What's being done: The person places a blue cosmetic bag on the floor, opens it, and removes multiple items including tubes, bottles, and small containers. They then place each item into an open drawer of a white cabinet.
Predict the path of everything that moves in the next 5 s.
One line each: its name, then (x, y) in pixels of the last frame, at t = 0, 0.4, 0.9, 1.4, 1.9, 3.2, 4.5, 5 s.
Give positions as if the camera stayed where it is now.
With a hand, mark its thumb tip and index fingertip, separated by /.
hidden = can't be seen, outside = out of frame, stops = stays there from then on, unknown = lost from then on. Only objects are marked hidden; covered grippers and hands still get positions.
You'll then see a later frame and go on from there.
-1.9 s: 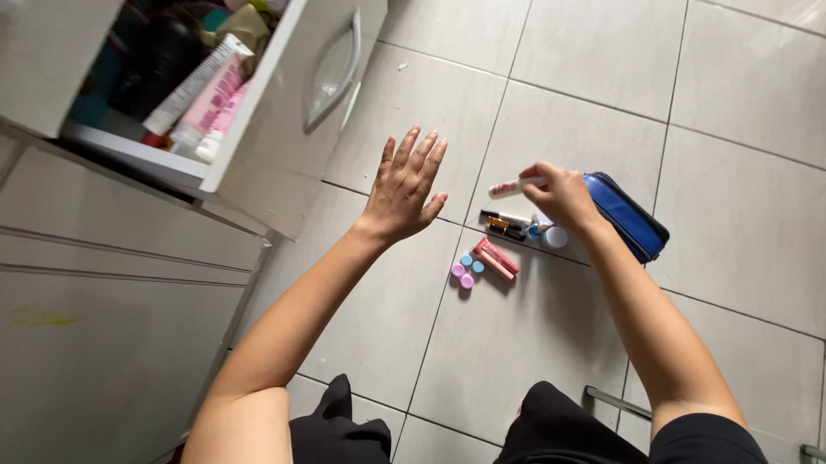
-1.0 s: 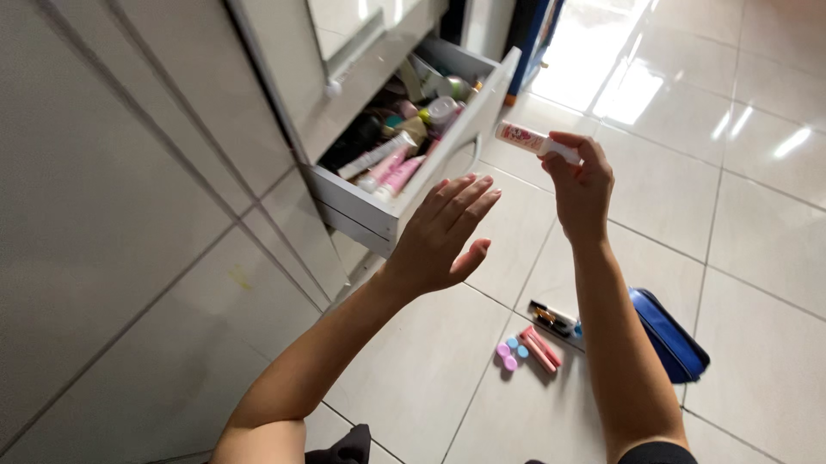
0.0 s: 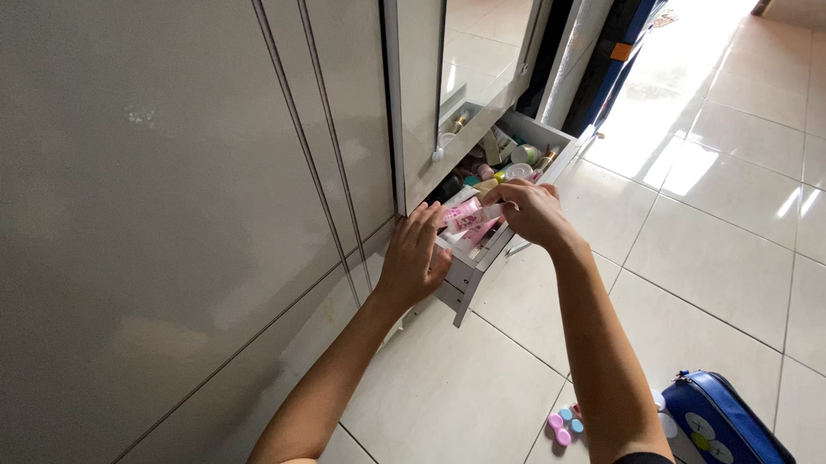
white spray bottle with pink label: (476, 217) (450, 248) stops
blue serum dropper bottle: (649, 415) (649, 415) (649, 415) (649, 415) (649, 415) (628, 425) (606, 240) (473, 216)
left hand: (446, 250)/(441, 208) (448, 252)/(442, 212) (484, 250)/(465, 197) (581, 334)/(584, 276) (568, 375)/(575, 330) (550, 396)/(557, 355) (539, 308)/(545, 258) (427, 253)/(425, 208)
right hand: (508, 208)/(488, 205) (504, 203)/(489, 199) (564, 221)/(576, 180) (645, 287)/(656, 251) (640, 374)/(642, 347) (635, 431)/(630, 426) (611, 233)/(607, 220) (499, 204)/(493, 194)

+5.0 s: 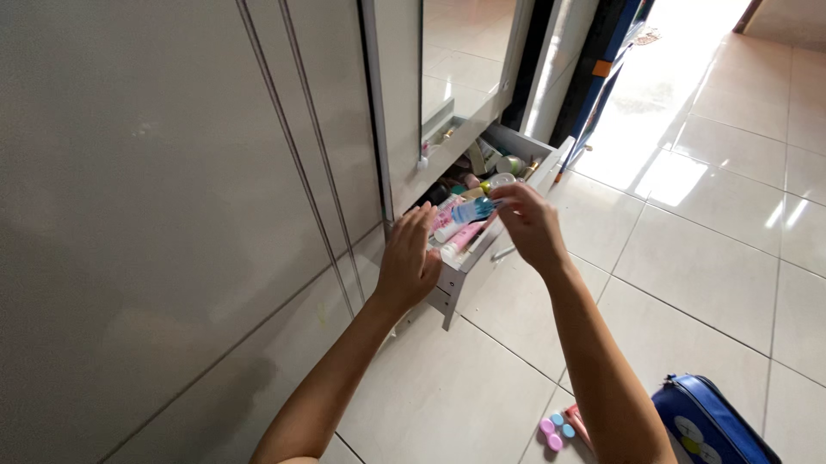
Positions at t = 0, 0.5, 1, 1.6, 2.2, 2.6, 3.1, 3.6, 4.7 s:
blue serum dropper bottle: (475, 210) (447, 227) (440, 262) stops
small jar with lavender lid: (642, 402) (642, 402) (642, 402) (642, 402) (642, 402) (642, 402) (642, 402) (624, 416) (606, 341)
left hand: (432, 249)/(430, 208) (438, 249)/(432, 215) (439, 250)/(433, 217) (489, 262)/(481, 218) (575, 329)/(579, 279) (577, 371)/(583, 329) (558, 389)/(560, 354) (547, 399)/(549, 366) (545, 363)/(546, 326)
right hand: (498, 204)/(493, 195) (465, 215)/(455, 210) (464, 209)/(455, 195) (523, 226)/(526, 194) (610, 307)/(613, 277) (643, 369)/(640, 348) (629, 424)/(623, 403) (622, 459)/(615, 433) (595, 367)/(597, 349)

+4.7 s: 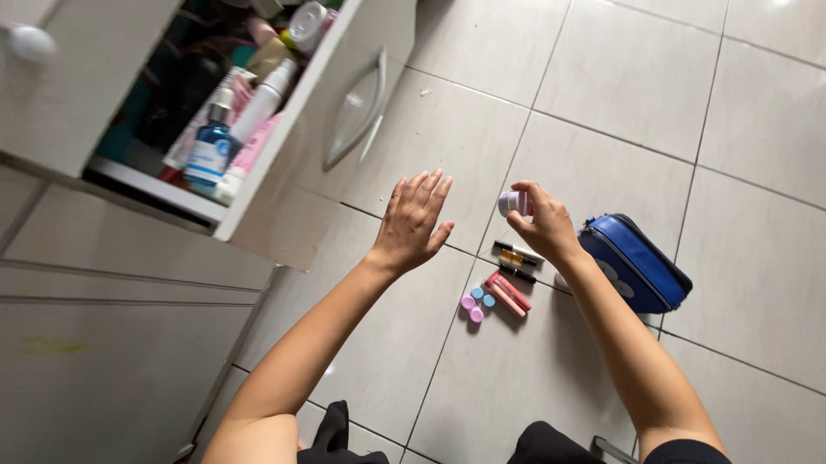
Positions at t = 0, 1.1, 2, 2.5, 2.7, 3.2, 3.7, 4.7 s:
small jar with lavender lid: (514, 204) outside outside (295, 59) stops
small jar with lavender lid: (571, 272) (571, 272) (571, 272) (571, 272) (571, 272) (571, 272) (571, 272) (548, 278)
left hand: (450, 224)/(448, 178) (322, 123)/(274, 14) (310, 93)/(269, 31) (316, 63)/outside (334, 60)/outside (489, 150)/(484, 69) (517, 216)/(523, 168) (494, 250)/(500, 216)
right hand: (511, 213)/(514, 188) (375, 14)/outside (295, 36)/outside outside outside (542, 93)/(563, 33) (568, 211)/(572, 183) (548, 287)/(545, 269)

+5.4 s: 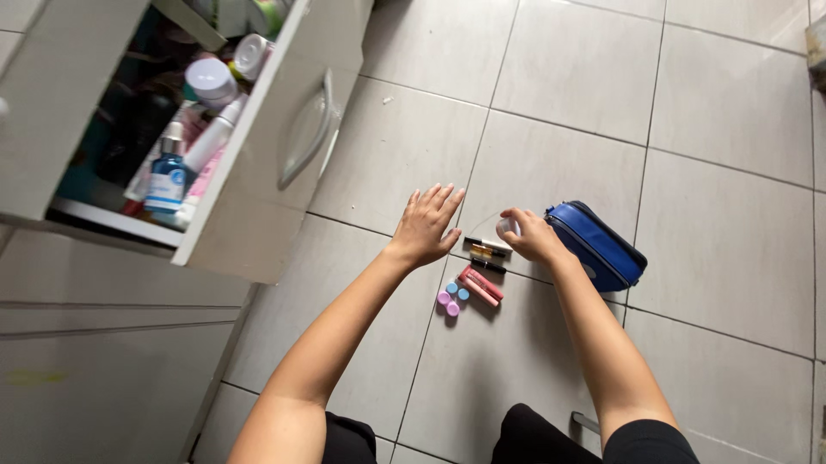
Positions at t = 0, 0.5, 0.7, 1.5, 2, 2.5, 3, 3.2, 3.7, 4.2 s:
small jar with lavender lid: (507, 228) (481, 178) (438, 163) outside outside outside outside stops
left hand: (457, 231)/(460, 190) (438, 184)/(431, 127) (418, 160)/(400, 87) (198, 71)/(156, 14) (212, 72)/(167, 11) (221, 72)/(165, 9) (216, 57)/(182, 8) (214, 51)/outside (398, 151)/(366, 65) (454, 218)/(451, 166)
right hand: (503, 233)/(504, 215) (488, 166)/(479, 134) (462, 128)/(452, 88) outside outside outside outside (274, 14)/outside (426, 105)/(421, 43) (496, 199)/(496, 165)

